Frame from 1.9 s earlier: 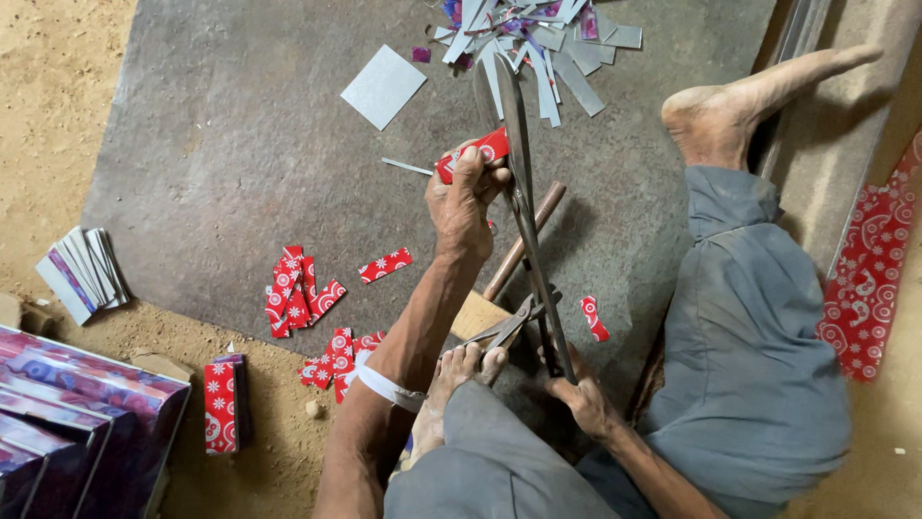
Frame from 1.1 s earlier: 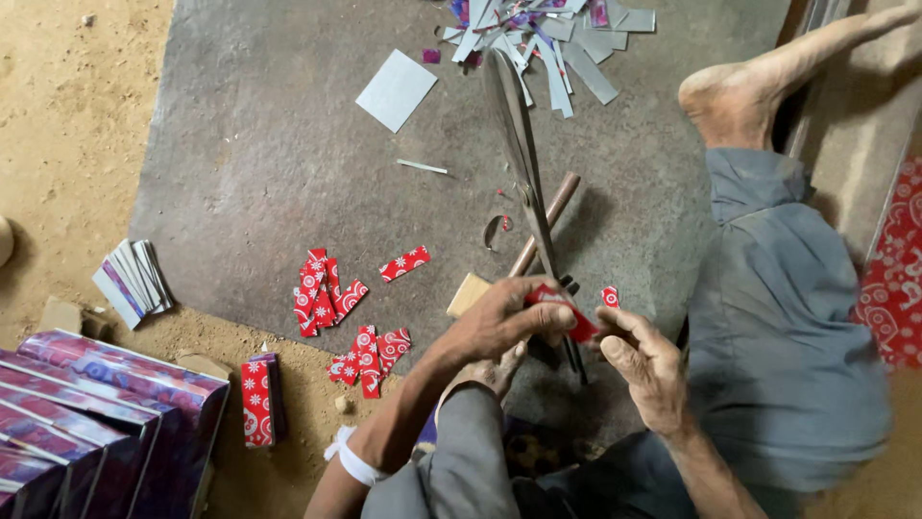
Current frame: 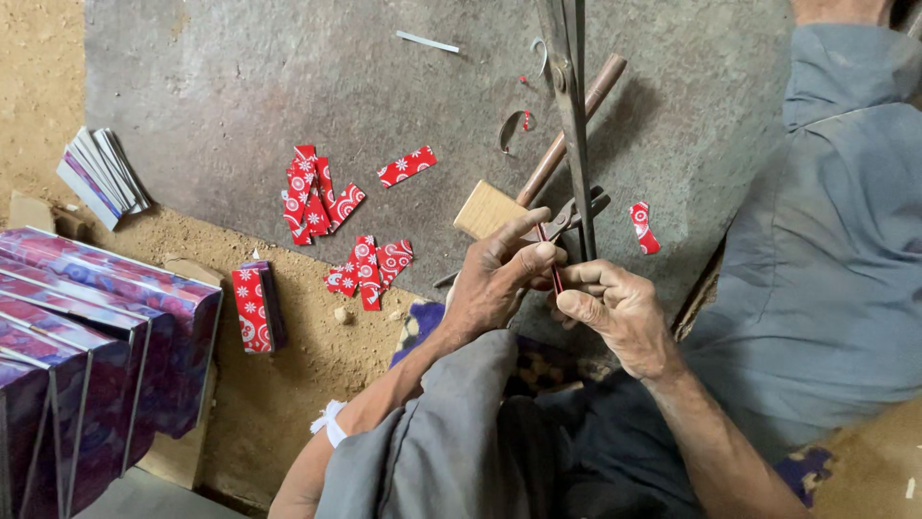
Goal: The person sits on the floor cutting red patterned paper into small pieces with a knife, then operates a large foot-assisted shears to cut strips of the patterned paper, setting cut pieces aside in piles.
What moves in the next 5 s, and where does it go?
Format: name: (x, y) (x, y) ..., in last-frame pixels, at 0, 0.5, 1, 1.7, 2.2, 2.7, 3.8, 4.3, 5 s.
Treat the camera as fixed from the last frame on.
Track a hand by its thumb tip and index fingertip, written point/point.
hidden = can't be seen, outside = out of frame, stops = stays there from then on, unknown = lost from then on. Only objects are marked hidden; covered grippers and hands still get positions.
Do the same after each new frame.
stack of red patterned strips: (550, 261) (552, 265) (556, 266) (559, 267) (559, 265) (563, 253) (581, 262) (637, 150) (601, 219)
left hand: (544, 250)/(546, 216) (544, 252)/(548, 219) (547, 254)/(552, 219) (550, 256)/(556, 221) (554, 255)/(560, 220) (555, 248)/(550, 212) (570, 254)/(574, 238) (588, 271)/(591, 247) (595, 213)/(590, 226)
right hand: (567, 297)/(557, 281) (569, 302)/(560, 283) (572, 301)/(563, 282) (573, 303)/(564, 283) (567, 303)/(561, 281) (575, 277)/(577, 261) (589, 273)/(588, 254) (640, 153)/(642, 154) (622, 243)/(612, 226)

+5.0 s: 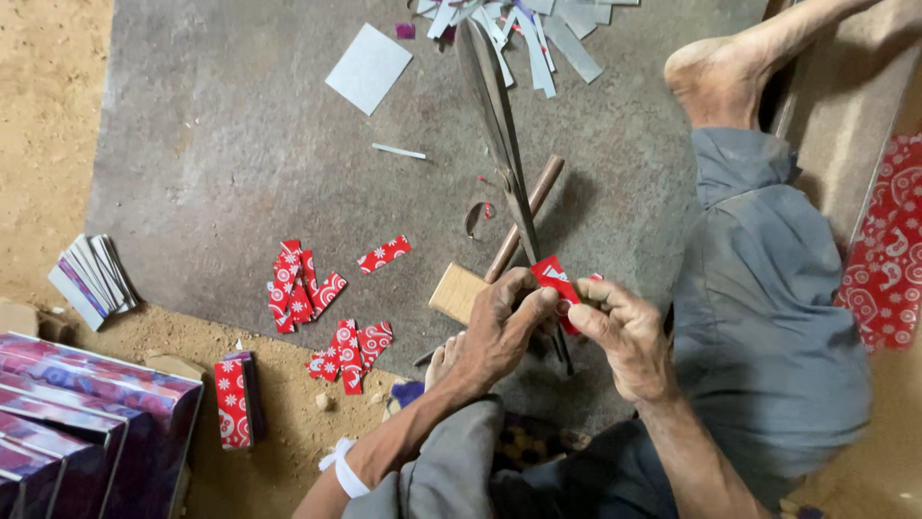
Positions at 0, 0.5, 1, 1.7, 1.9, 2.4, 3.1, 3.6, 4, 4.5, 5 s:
stack of red patterned strips: (559, 294) (530, 261) (446, 101) (463, 134) (464, 133) (467, 130) (470, 146) (471, 146) (466, 139) (465, 139) (465, 130)
left hand: (551, 291)/(549, 302) (521, 255)/(537, 254) (438, 100)/(453, 91) (461, 133)/(469, 122) (462, 131)/(473, 122) (465, 130)/(474, 122) (466, 141)/(477, 136) (466, 143)/(478, 141) (462, 133)/(476, 139) (462, 133)/(477, 137) (465, 121)/(477, 136)
right hand: (580, 315)/(571, 300) (586, 316)/(582, 293) (556, 343)/(562, 319) (562, 361)/(564, 315) (563, 360)/(560, 324) (562, 359)/(556, 331) (569, 360)/(567, 314) (568, 364)/(564, 318) (566, 361)/(563, 319) (569, 365)/(567, 323) (573, 374)/(562, 332)

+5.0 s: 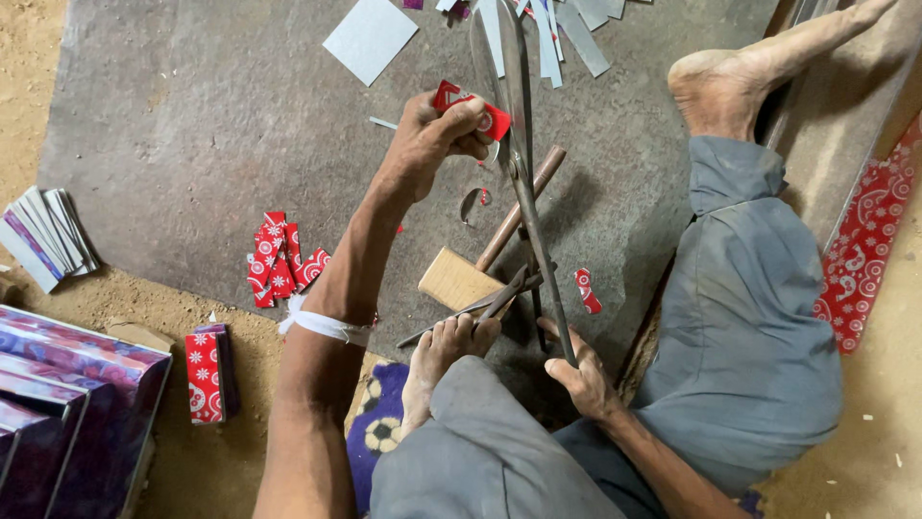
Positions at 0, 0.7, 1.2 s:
stack of red patterned strips: (471, 111) (477, 84) (484, 93)
left hand: (473, 102)/(482, 119) (481, 76)/(480, 88) (480, 103)/(481, 122)

